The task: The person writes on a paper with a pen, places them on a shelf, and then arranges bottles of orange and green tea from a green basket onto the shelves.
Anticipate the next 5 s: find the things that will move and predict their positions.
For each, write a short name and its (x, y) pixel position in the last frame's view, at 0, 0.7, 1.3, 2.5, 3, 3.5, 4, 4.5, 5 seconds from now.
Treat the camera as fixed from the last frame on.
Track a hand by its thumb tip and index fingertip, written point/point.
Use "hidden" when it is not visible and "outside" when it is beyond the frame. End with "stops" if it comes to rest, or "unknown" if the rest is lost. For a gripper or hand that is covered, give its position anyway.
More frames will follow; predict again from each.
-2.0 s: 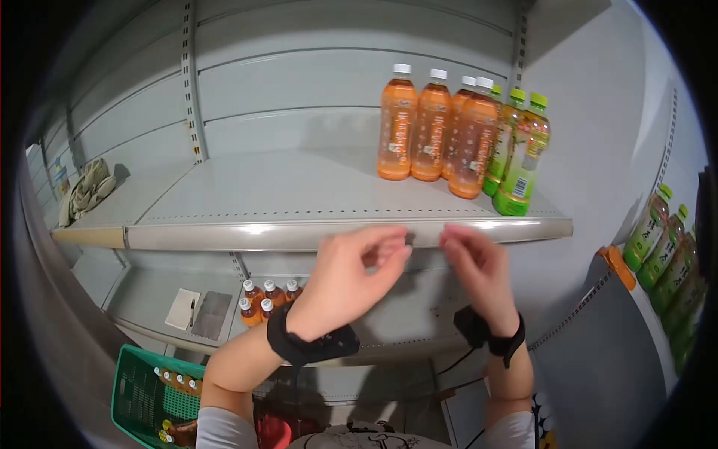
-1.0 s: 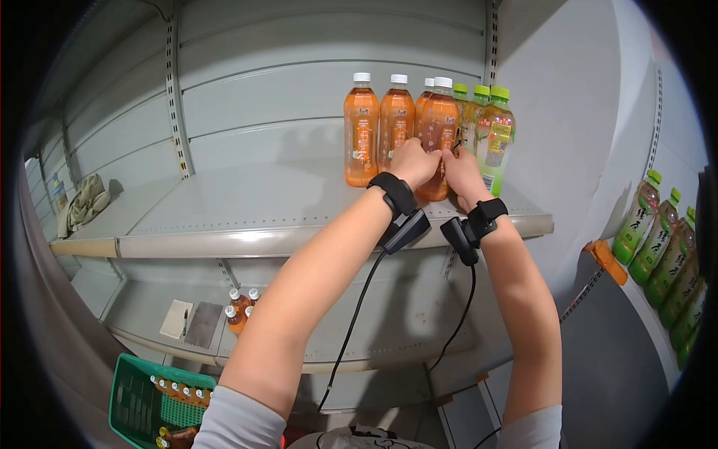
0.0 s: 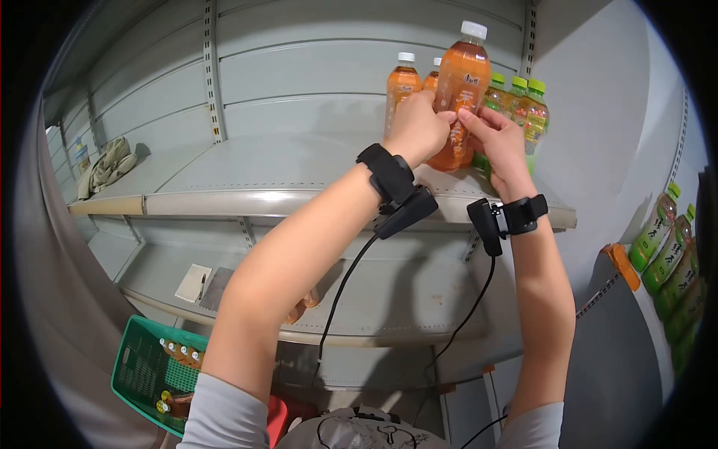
orange tea bottle with white cap: (460, 99) (304, 160) (286, 296) (301, 297) stops
left hand: (449, 114)/(440, 107) (289, 196)/(290, 167) (287, 319)/(282, 305) (300, 312)/(297, 304) (299, 308)/(297, 304) (300, 310)/(298, 308) (322, 269)/(323, 258) (386, 137)/(381, 134) (398, 108)/(373, 105)
right hand: (462, 112)/(462, 113) (306, 190)/(324, 174) (296, 317)/(305, 301) (307, 313)/(315, 303) (306, 308)/(315, 299) (305, 309)/(321, 295) (346, 279)/(354, 269) (426, 144)/(430, 155) (414, 109)/(417, 121)

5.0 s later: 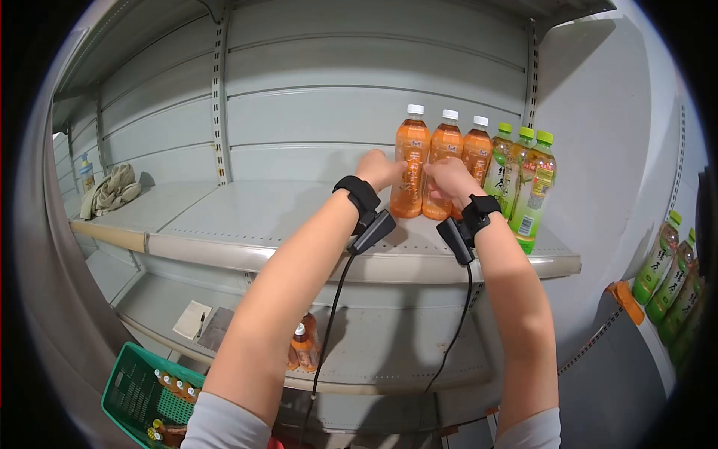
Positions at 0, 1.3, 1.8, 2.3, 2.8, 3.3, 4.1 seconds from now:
orange tea bottle with white cap: (409, 164) (407, 145) (379, 174) (284, 354) (323, 349) (338, 346) (333, 335)
left hand: (407, 164)/(382, 158) (412, 154)/(400, 157) (379, 184)/(355, 169) (291, 351)/(283, 329) (323, 364)/(315, 354) (336, 358)/(331, 347) (332, 349)/(326, 342)
right hand: (423, 165)/(426, 177) (409, 143)/(423, 157) (391, 163)/(406, 175) (271, 311)/(280, 296) (328, 361)/(335, 351) (340, 357)/(347, 350) (335, 346)/(342, 341)

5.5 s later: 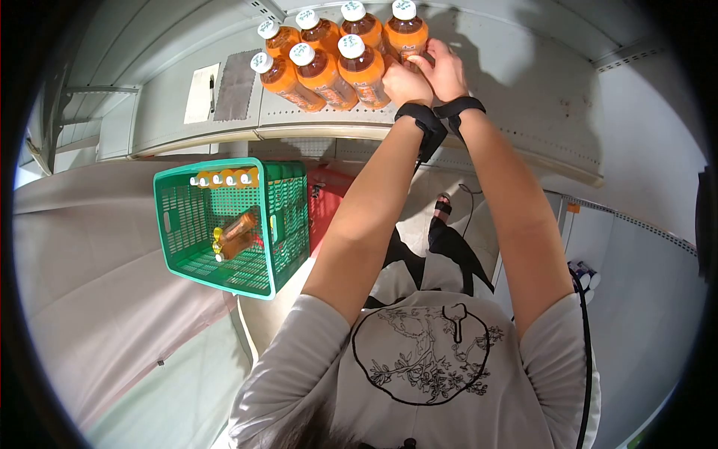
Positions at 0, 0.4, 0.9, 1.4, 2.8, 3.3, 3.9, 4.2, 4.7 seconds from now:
left hand: (411, 60)/(401, 65) (415, 71)/(408, 70) (579, 165)/(569, 122) unknown
right hand: (412, 58)/(424, 44) (430, 65)/(451, 48) (620, 164)/(620, 127) unknown

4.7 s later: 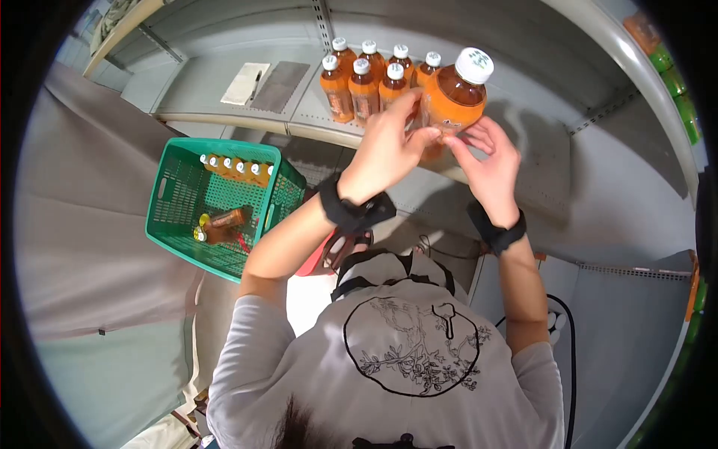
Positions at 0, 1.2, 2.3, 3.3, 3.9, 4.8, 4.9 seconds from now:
orange tea bottle with white cap: (453, 103) (428, 108) stops
left hand: (432, 130)/(428, 99) (418, 120)/(413, 107) (435, 130)/(430, 129) unknown
right hand: (448, 139)/(465, 116) (428, 125)/(439, 113) (470, 119)/(477, 109) unknown

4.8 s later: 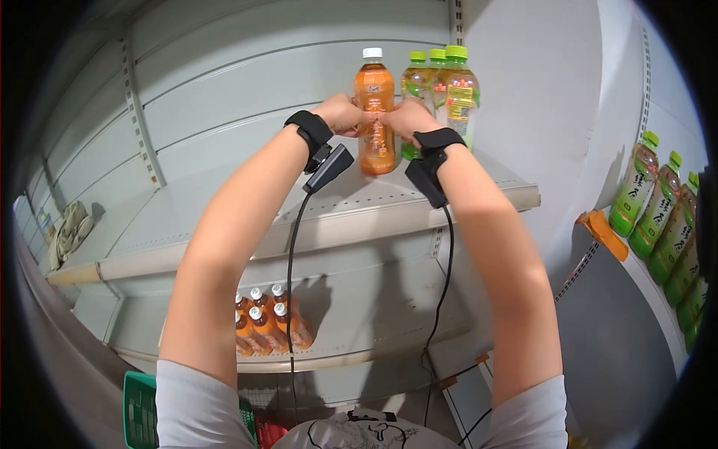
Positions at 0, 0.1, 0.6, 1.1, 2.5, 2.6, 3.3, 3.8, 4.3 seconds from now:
orange tea bottle with white cap: (375, 114) (370, 116) (317, 113) (213, 278) (321, 325) (322, 322) (310, 302) (308, 298) (315, 299)
left hand: (378, 117)/(368, 120) (375, 117)/(363, 121) (312, 108)/(297, 116) (157, 296)/(161, 289) (319, 337)/(313, 330) (318, 335)/(314, 328) (314, 316)/(312, 320) (310, 314)/(311, 318) (303, 346)/(302, 346)
right hand: (373, 119)/(389, 121) (369, 120)/(386, 123) (314, 108)/(339, 114) (175, 267)/(201, 237) (327, 337)/(330, 327) (328, 334)/(330, 325) (317, 314)/(319, 306) (314, 311)/(316, 304) (330, 326)/(333, 319)

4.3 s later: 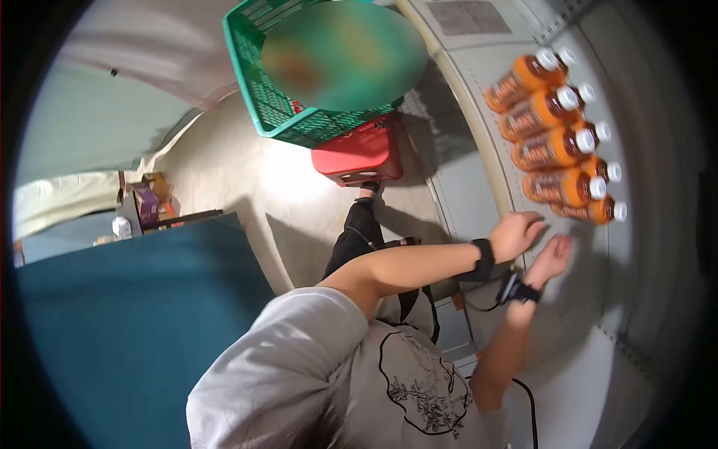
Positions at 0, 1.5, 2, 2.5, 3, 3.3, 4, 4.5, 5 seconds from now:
orange tea bottle with white cap: hidden (306, 69) (309, 70) (315, 37) (406, 64) (504, 167) (551, 238) (556, 221) (562, 216)
left hand: (541, 223)/(538, 216) (302, 70)/(306, 74) (304, 71)/(306, 75) (302, 41)/(298, 45) (386, 72)/(384, 55) (488, 188)/(495, 153) (535, 246)/(550, 234) (545, 229)/(552, 217) (546, 220)/(544, 211)
right hand: (555, 234)/(562, 233) (301, 63)/(310, 58) (306, 66)/(310, 59) (308, 35)/(318, 26) (402, 66)/(420, 54) (502, 195)/(518, 182) (540, 257)/(556, 250) (546, 239)/(559, 234) (553, 233)/(565, 230)

